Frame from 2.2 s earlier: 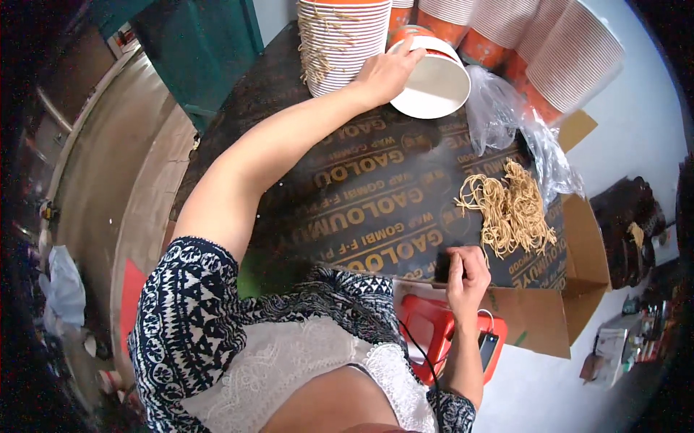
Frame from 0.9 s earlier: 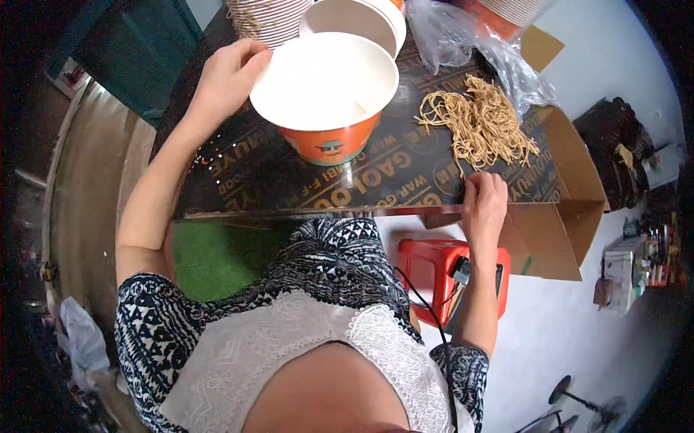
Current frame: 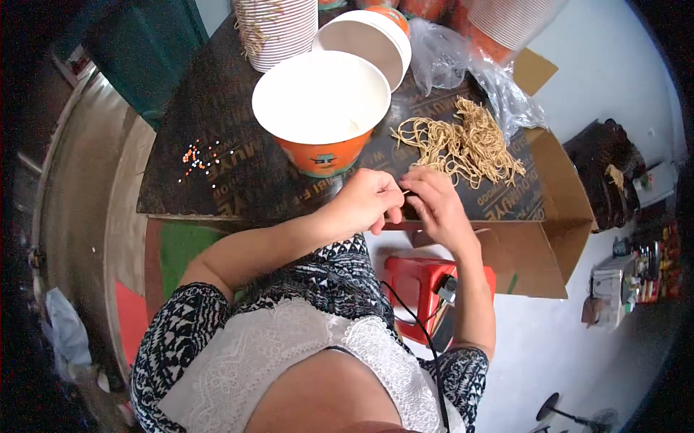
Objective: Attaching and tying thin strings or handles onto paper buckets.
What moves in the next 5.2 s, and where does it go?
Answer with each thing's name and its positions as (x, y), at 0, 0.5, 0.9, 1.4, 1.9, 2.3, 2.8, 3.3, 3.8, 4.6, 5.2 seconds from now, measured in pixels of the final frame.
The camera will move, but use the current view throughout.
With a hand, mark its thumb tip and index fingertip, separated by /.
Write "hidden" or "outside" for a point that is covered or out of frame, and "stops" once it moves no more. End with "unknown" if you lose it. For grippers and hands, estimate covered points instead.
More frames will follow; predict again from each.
orange printed paper bucket: (322, 113) (322, 113) (322, 113) (322, 113) (330, 137) (336, 147) (335, 131) (324, 142) (335, 129) (348, 138) (334, 128)
thin tan string: (407, 194) (298, 244) (360, 235) (366, 202) (398, 207) (406, 209) (406, 203) (413, 201) (396, 168) (369, 162) (368, 158)
left hand: (401, 198)/(397, 207) (187, 271)/(195, 274) (337, 235)/(329, 232) (292, 160)/(290, 146) (312, 111)/(315, 108) (303, 99)/(309, 100) (305, 95)/(320, 93) (313, 97)/(315, 93) (350, 172)/(350, 164) (342, 125)/(341, 116) (353, 150)/(361, 144)
right hand: (411, 200)/(409, 180) (454, 162)/(445, 147) (355, 217)/(334, 211) (364, 212)/(364, 219) (402, 149)/(400, 137) (431, 125)/(429, 106) (403, 129)/(405, 126) (429, 125)/(423, 109) (399, 179)/(397, 153) (375, 177)/(374, 177) (369, 167)/(370, 169)

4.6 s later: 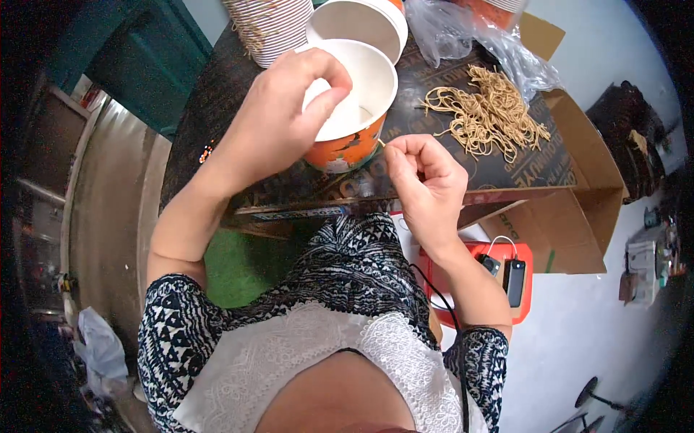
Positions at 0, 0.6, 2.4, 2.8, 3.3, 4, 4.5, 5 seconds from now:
orange printed paper bucket: (345, 106) (331, 103) (327, 95) (329, 95) (328, 94) (327, 84) (336, 79) (335, 82)
thin tan string: (383, 144) (378, 140) (393, 94) (393, 99) (394, 103) (381, 93) (379, 102) (374, 117)
left hand: (338, 95)/(336, 87) (356, 124)/(366, 119) (385, 111)/(380, 112) (384, 115)/(381, 117) (387, 112)/(375, 105) (368, 105)/(370, 93) (367, 111)/(360, 102) (358, 98)/(351, 98)
right hand: (386, 152)/(386, 153) (379, 143)/(380, 146) (410, 117)/(404, 101) (392, 117)/(397, 107) (390, 126)/(395, 115) (392, 112)/(385, 93) (386, 117)/(380, 106) (393, 146)/(382, 135)

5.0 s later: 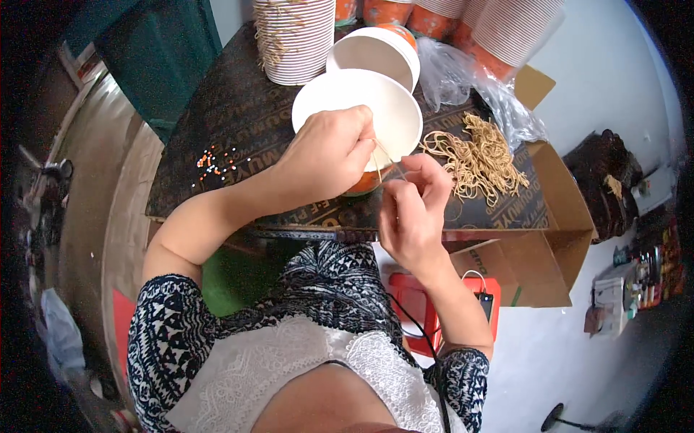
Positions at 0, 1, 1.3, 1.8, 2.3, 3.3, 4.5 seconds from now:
orange printed paper bucket: (357, 128) (353, 134) (354, 136) (354, 133) (353, 134) (323, 123) (338, 131)
thin tan string: (384, 162) (386, 162) (383, 168) (385, 167) (392, 183) (419, 158) (381, 167)
left hand: (372, 143)/(365, 142) (376, 163)/(374, 158) (381, 158)/(377, 153) (372, 167)/(374, 160) (360, 159)/(356, 159) (378, 156)/(384, 132) (348, 239)/(351, 231)
right hand: (396, 189)/(389, 180) (389, 164)/(393, 161) (384, 172)/(386, 170) (390, 166)/(384, 169) (417, 200)/(419, 200) (465, 226)/(441, 231) (361, 235)/(358, 211)

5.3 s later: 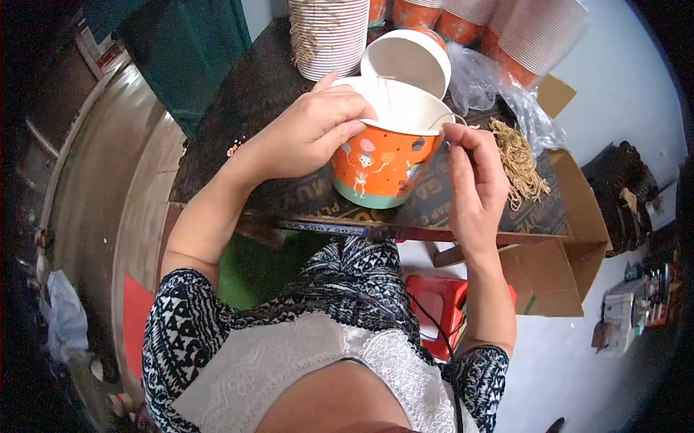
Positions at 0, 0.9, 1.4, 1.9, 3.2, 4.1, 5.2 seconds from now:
orange printed paper bucket: (385, 143) (386, 139) (378, 156) (378, 158) (384, 142) (388, 145) (384, 150)
thin tan string: (448, 117) (433, 141) (432, 174) (432, 178) (439, 192) (426, 182) (431, 179)
left hand: (355, 124)/(364, 125) (369, 161)/(383, 158) (392, 204)/(399, 201) (399, 208)/(393, 206) (403, 190)/(434, 168) (405, 183)/(408, 181) (401, 191)/(412, 186)
right hand: (456, 150)/(449, 132) (422, 170)/(433, 152) (409, 204)/(420, 192) (407, 208)/(420, 196) (449, 211)/(452, 172) (422, 197)/(425, 193) (410, 205)/(420, 208)

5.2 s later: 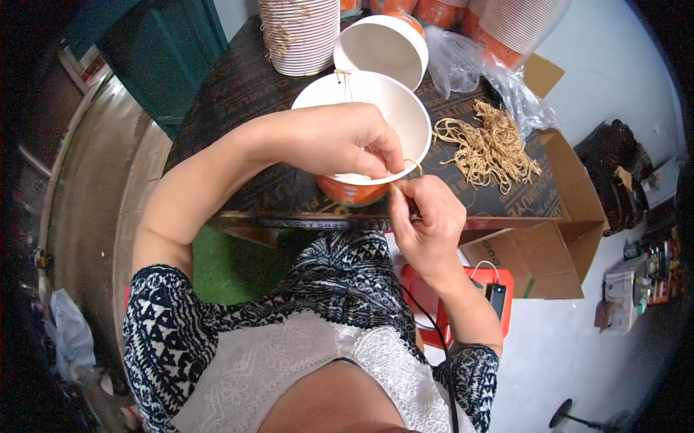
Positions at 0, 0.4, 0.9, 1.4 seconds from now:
thin tan string: (413, 163) (408, 163) (410, 142) (366, 101)
left hand: (381, 177)/(393, 173) (378, 174)/(373, 172) (391, 142)/(383, 152) (397, 174)/(402, 167)
right hand: (393, 192)/(402, 195) (389, 196)/(397, 191) (403, 186)/(401, 178) (416, 141)/(406, 122)

